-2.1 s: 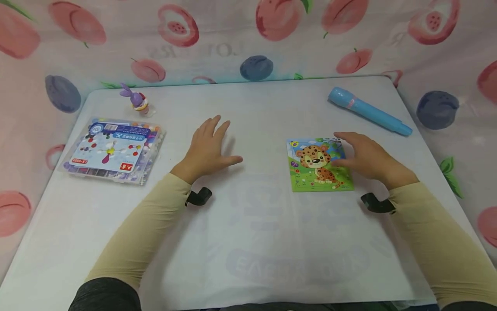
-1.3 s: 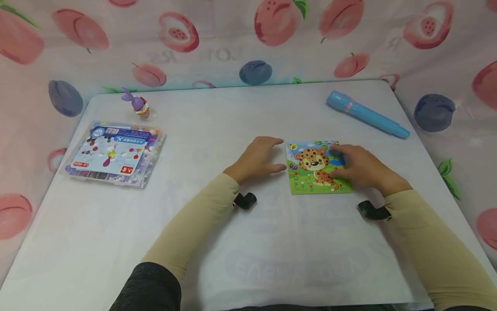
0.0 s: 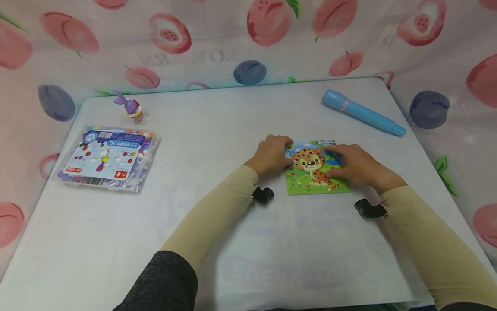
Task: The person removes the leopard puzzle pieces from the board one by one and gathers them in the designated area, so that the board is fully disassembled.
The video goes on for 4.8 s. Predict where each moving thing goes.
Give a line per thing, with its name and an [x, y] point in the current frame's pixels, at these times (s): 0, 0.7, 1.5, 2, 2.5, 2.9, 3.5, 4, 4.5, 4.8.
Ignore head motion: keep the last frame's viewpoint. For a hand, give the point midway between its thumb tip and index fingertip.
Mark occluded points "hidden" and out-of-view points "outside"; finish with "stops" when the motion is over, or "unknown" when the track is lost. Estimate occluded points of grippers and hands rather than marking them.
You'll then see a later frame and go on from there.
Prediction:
puzzle piece with sky and leopard ear: [294, 151] [294, 151] [295, 151] [296, 151] [295, 151] [290, 150] [254, 149] [223, 152] [205, 152] [198, 151]
left hand: [294, 153] [295, 152] [295, 152] [297, 152] [297, 150] [291, 149] [254, 146] [224, 149] [206, 150] [198, 150]

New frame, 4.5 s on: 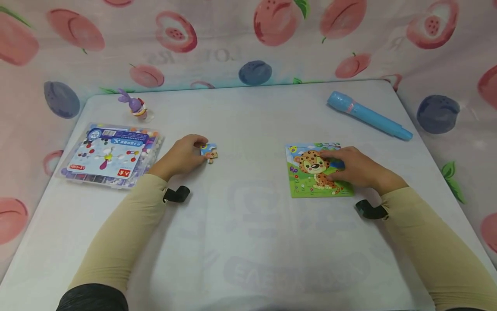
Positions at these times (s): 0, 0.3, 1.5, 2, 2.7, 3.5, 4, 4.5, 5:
puzzle piece with sky and leopard ear: [209, 152] [202, 151] [190, 148] [186, 145] stops
left hand: [209, 150] [201, 150] [194, 147] [188, 145] [218, 143] [289, 152] [304, 156] [309, 158] [311, 157]

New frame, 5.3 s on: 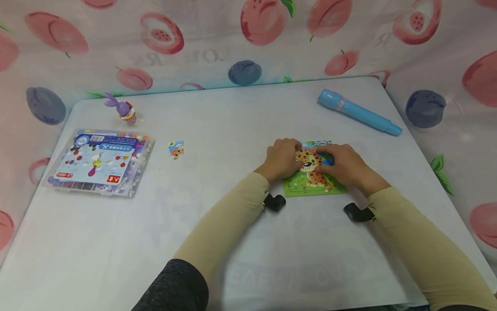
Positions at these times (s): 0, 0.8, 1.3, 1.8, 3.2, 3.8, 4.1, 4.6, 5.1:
puzzle piece with leopard forehead: [307, 150] [308, 149] [307, 149] [299, 145] [209, 144] [196, 145] stops
left hand: [303, 154] [305, 151] [305, 151] [296, 144] [208, 144] [196, 145] stops

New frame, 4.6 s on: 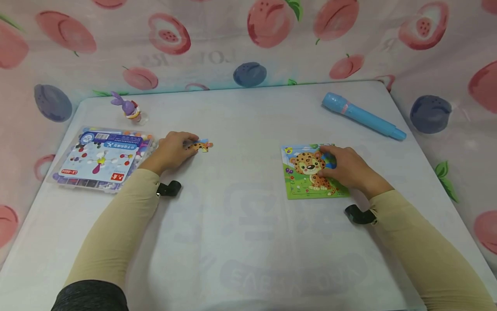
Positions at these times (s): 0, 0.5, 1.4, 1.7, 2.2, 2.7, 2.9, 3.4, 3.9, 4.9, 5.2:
left hand: [199, 145] [201, 144] [250, 148] [268, 150] [302, 156] [316, 156] [319, 155] [319, 155] [320, 153] [326, 153] [325, 152]
right hand: [320, 160] [320, 160] [326, 160] [331, 160] stops

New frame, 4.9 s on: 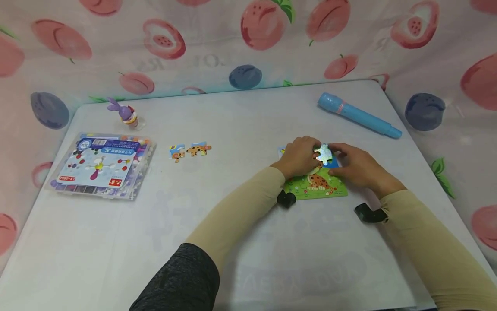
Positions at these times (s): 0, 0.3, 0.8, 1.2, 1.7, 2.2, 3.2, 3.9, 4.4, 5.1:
blue and green puzzle piece: [324, 155] [323, 154] [323, 153] [311, 147] [283, 141] [252, 140] [226, 147] stops
left hand: [322, 152] [321, 152] [320, 151] [308, 146] [282, 140] [251, 138] [224, 145] [220, 146] [221, 145] [258, 152]

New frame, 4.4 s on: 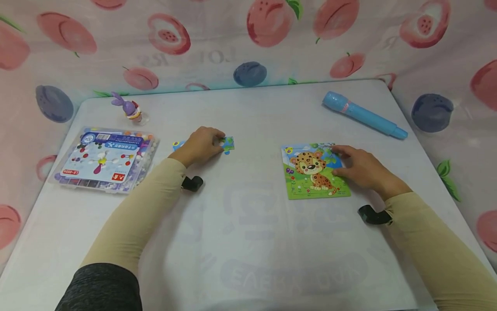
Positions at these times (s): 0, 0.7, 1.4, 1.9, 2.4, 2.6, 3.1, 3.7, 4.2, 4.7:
left hand: [225, 143] [261, 151] [281, 164] [285, 168] [287, 169] [287, 169] [286, 168] [283, 166] [289, 163] [294, 162]
right hand: [333, 160] [332, 160] [322, 174] [323, 175] [323, 176] [323, 177] [322, 175] [319, 168] [319, 168] [316, 165]

